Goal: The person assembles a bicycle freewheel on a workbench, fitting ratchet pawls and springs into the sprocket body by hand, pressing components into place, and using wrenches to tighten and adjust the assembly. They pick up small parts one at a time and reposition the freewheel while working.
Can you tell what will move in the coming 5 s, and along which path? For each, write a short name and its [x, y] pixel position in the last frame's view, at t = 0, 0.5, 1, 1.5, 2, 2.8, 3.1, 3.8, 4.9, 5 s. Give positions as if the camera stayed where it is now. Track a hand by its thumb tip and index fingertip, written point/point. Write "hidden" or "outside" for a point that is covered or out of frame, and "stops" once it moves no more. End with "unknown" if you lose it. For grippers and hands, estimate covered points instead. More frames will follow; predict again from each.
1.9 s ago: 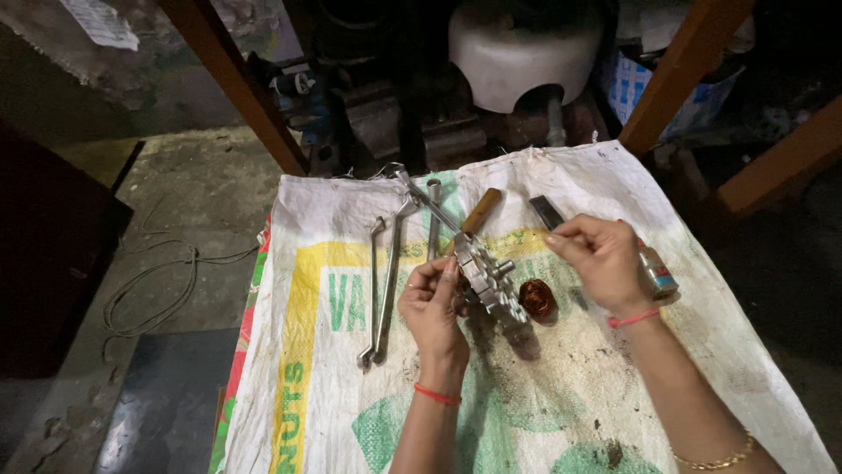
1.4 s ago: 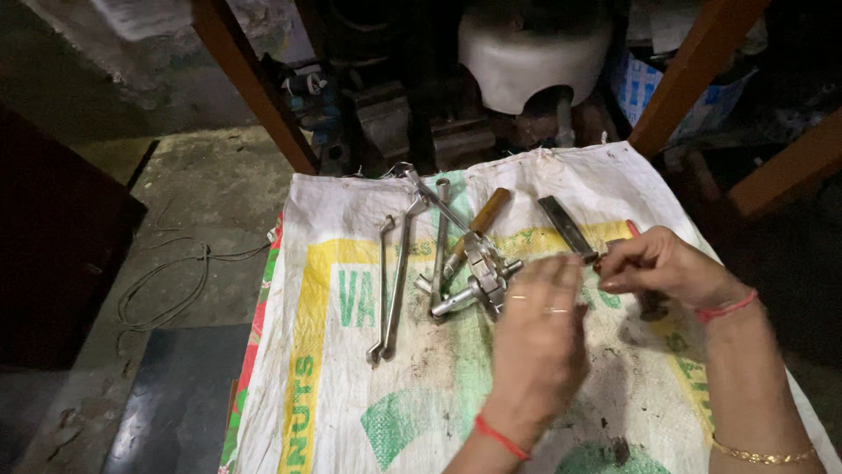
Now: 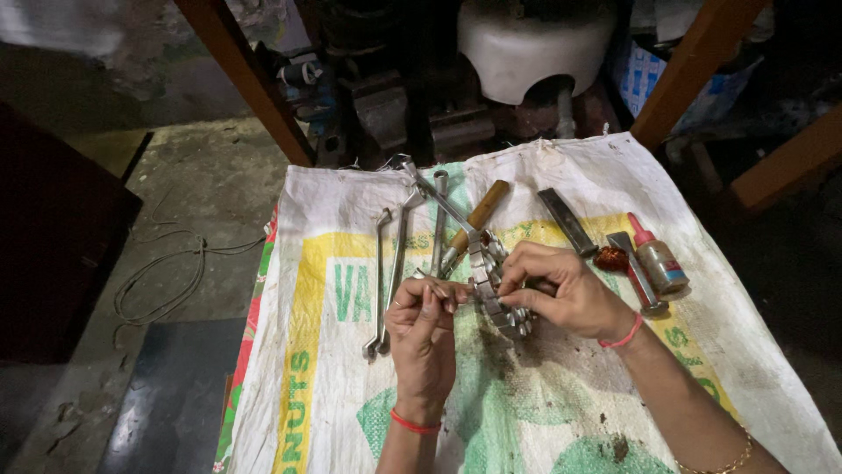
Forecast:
left hand: [432, 292]/[440, 297] [428, 280]/[433, 282] [437, 289]/[445, 296] [437, 287]/[445, 293] [441, 284]/[449, 292] [433, 279]/[441, 287] [430, 279]/[438, 286] [421, 279]/[430, 283] [448, 266]/[452, 270] [456, 268]/[458, 270]
right hand: [503, 305]/[507, 300] [503, 297]/[501, 292] [501, 286]/[503, 286] [495, 282]/[503, 280] [492, 283]/[497, 280] [494, 287]/[497, 288] [495, 293]/[500, 287] [495, 291]/[496, 286] [509, 275]/[509, 281] [517, 260]/[515, 268]

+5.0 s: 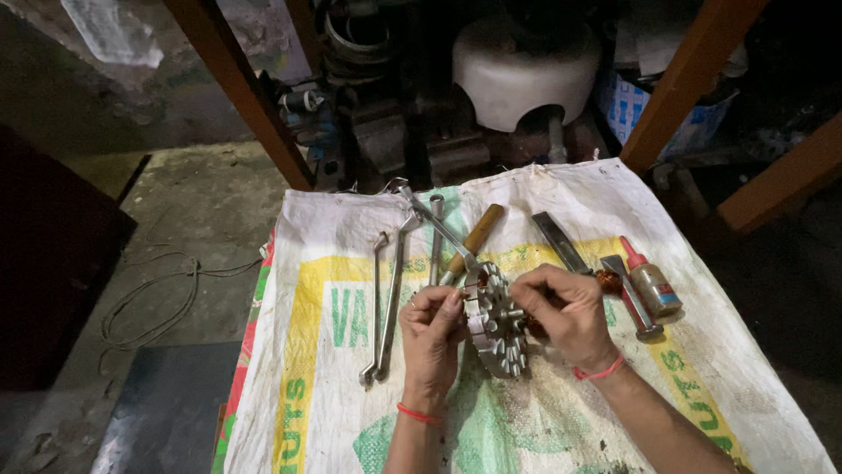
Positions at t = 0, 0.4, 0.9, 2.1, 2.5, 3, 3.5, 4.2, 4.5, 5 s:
toothed silver metal wheel with axle: [493, 319] [494, 312] [493, 308] [481, 298] [490, 307] stops
left hand: [455, 298]/[456, 300] [462, 313]/[458, 309] [459, 291]/[456, 290] [546, 356]/[550, 348] [444, 310]/[460, 318] [441, 296]/[455, 302] [441, 289]/[454, 288] [451, 291]/[447, 287] [452, 302]/[447, 292] [552, 339]/[551, 335]
right hand: [516, 291]/[513, 299] [518, 298]/[535, 311] [520, 279]/[538, 296] [528, 313]/[506, 308] [501, 318]/[497, 313] [498, 313]/[494, 308] [510, 300]/[509, 301] [537, 277]/[548, 287] [570, 290]/[587, 298] [533, 312]/[529, 318]

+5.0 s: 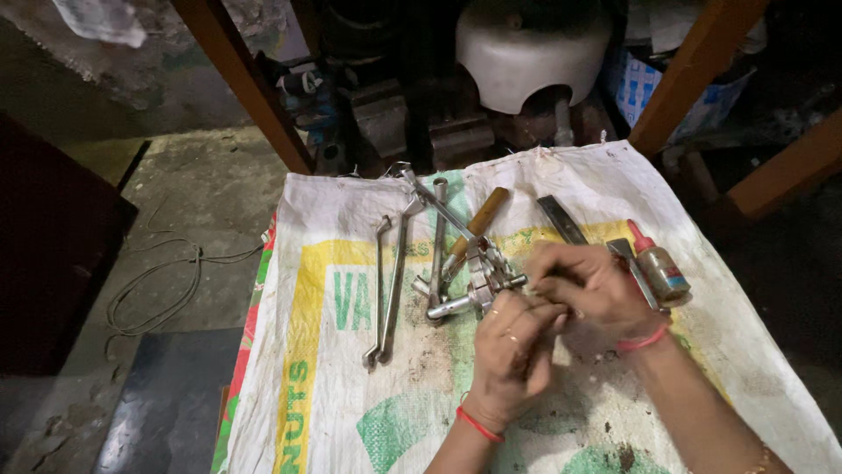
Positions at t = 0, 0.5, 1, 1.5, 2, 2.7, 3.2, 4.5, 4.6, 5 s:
toothed silver metal wheel with axle: [489, 276] [490, 274] [494, 293] [490, 291] [490, 290] stops
left hand: [561, 317]/[559, 312] [498, 308]/[502, 309] [450, 296]/[457, 301] [447, 295]/[455, 298] [451, 304]/[457, 311] [433, 284]/[439, 287] [453, 267]/[455, 271] [452, 278]/[447, 274] [463, 286]/[451, 278] [561, 328]/[563, 308]
right hand: [541, 291]/[536, 297] [507, 297]/[496, 295] [502, 313]/[500, 302] [493, 332]/[500, 297] [493, 332]/[501, 308] [494, 331]/[510, 307] [525, 261]/[514, 265] [569, 289]/[573, 297] [574, 311]/[583, 313] [575, 294]/[575, 299]

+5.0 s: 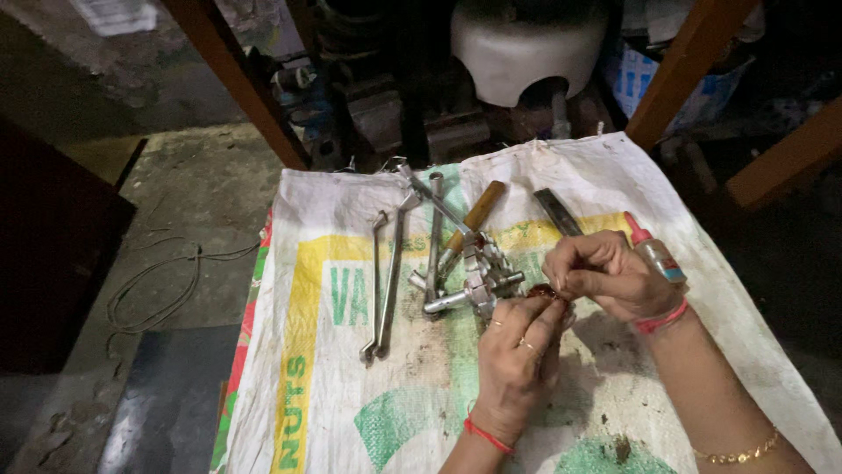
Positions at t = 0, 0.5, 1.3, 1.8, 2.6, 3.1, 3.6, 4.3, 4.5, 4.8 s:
left hand: [557, 319]/[559, 299] [506, 319]/[507, 318] [454, 303]/[458, 306] [439, 289]/[443, 291] [456, 265]/[460, 268] [454, 271]/[448, 269] [561, 319]/[562, 294] [525, 320]/[522, 322] [472, 309]/[474, 312] [452, 297]/[451, 298]
right hand: [572, 285]/[572, 290] [509, 301]/[498, 292] [502, 328]/[500, 300] [494, 314]/[492, 291] [504, 265]/[503, 258] [548, 262]/[549, 268] [599, 308]/[605, 311] [514, 301]/[501, 294] [509, 307]/[503, 297] [502, 306]/[498, 299]

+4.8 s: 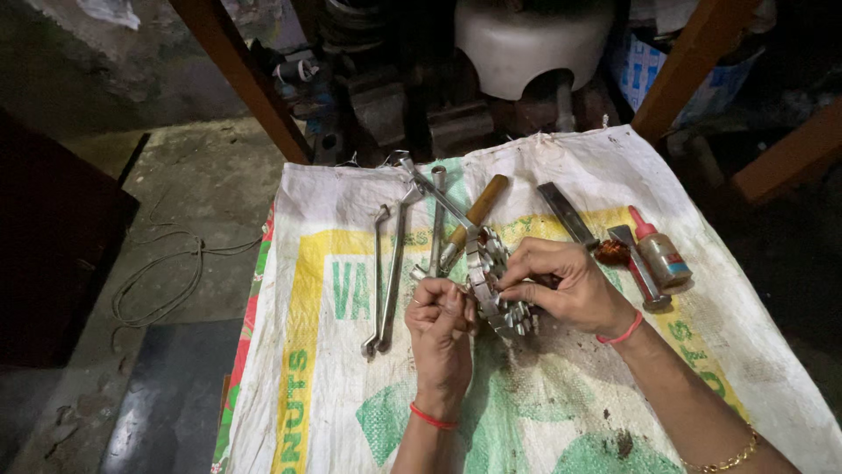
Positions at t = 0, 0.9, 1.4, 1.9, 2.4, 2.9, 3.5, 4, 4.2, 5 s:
toothed silver metal wheel with axle: [495, 283] [495, 274] [491, 275] [496, 275] [487, 265] [487, 265] [487, 265] [489, 266] [490, 271] [493, 272]
left hand: [455, 291]/[453, 292] [460, 260]/[460, 263] [462, 263]/[465, 266] [458, 272]/[458, 272] [442, 266]/[432, 253] [550, 308]/[553, 269] [546, 313]/[549, 291] [476, 297]/[488, 300] [453, 290]/[461, 290] [446, 274]/[450, 277]
right hand: [505, 301]/[501, 294] [512, 262]/[505, 263] [503, 245]/[507, 242] [525, 260]/[523, 259] [561, 258]/[547, 258] [574, 287]/[557, 289] [536, 272]/[543, 282] [513, 289]/[504, 287] [506, 289]/[502, 284] [502, 278]/[498, 273]

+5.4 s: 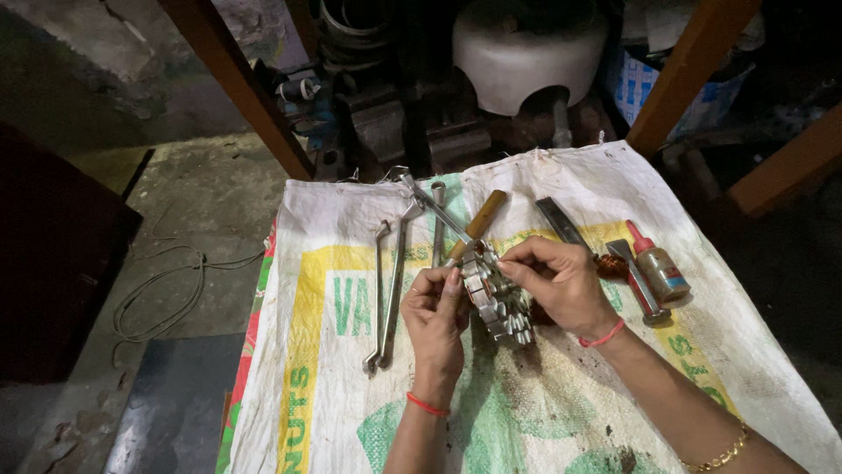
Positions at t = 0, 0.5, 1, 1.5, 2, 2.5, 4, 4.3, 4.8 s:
round coil of copper wire: hidden [551, 310] [551, 310] [551, 310] [551, 310] [551, 310] [551, 310] [551, 310] [557, 343]
left hand: [456, 275]/[458, 281] [455, 281]/[456, 285] [459, 280]/[461, 285] [521, 333]/[522, 303] [552, 334]/[548, 330] [487, 325]/[491, 325] [446, 283]/[443, 278] [527, 331]/[510, 302] [541, 332]/[538, 331]
right hand: [504, 270]/[501, 268] [510, 278]/[507, 275] [509, 281]/[506, 277] [572, 311]/[560, 308] [534, 285]/[538, 293] [510, 309]/[502, 300] [547, 271]/[558, 291] [568, 304]/[577, 314] [537, 297]/[544, 306]

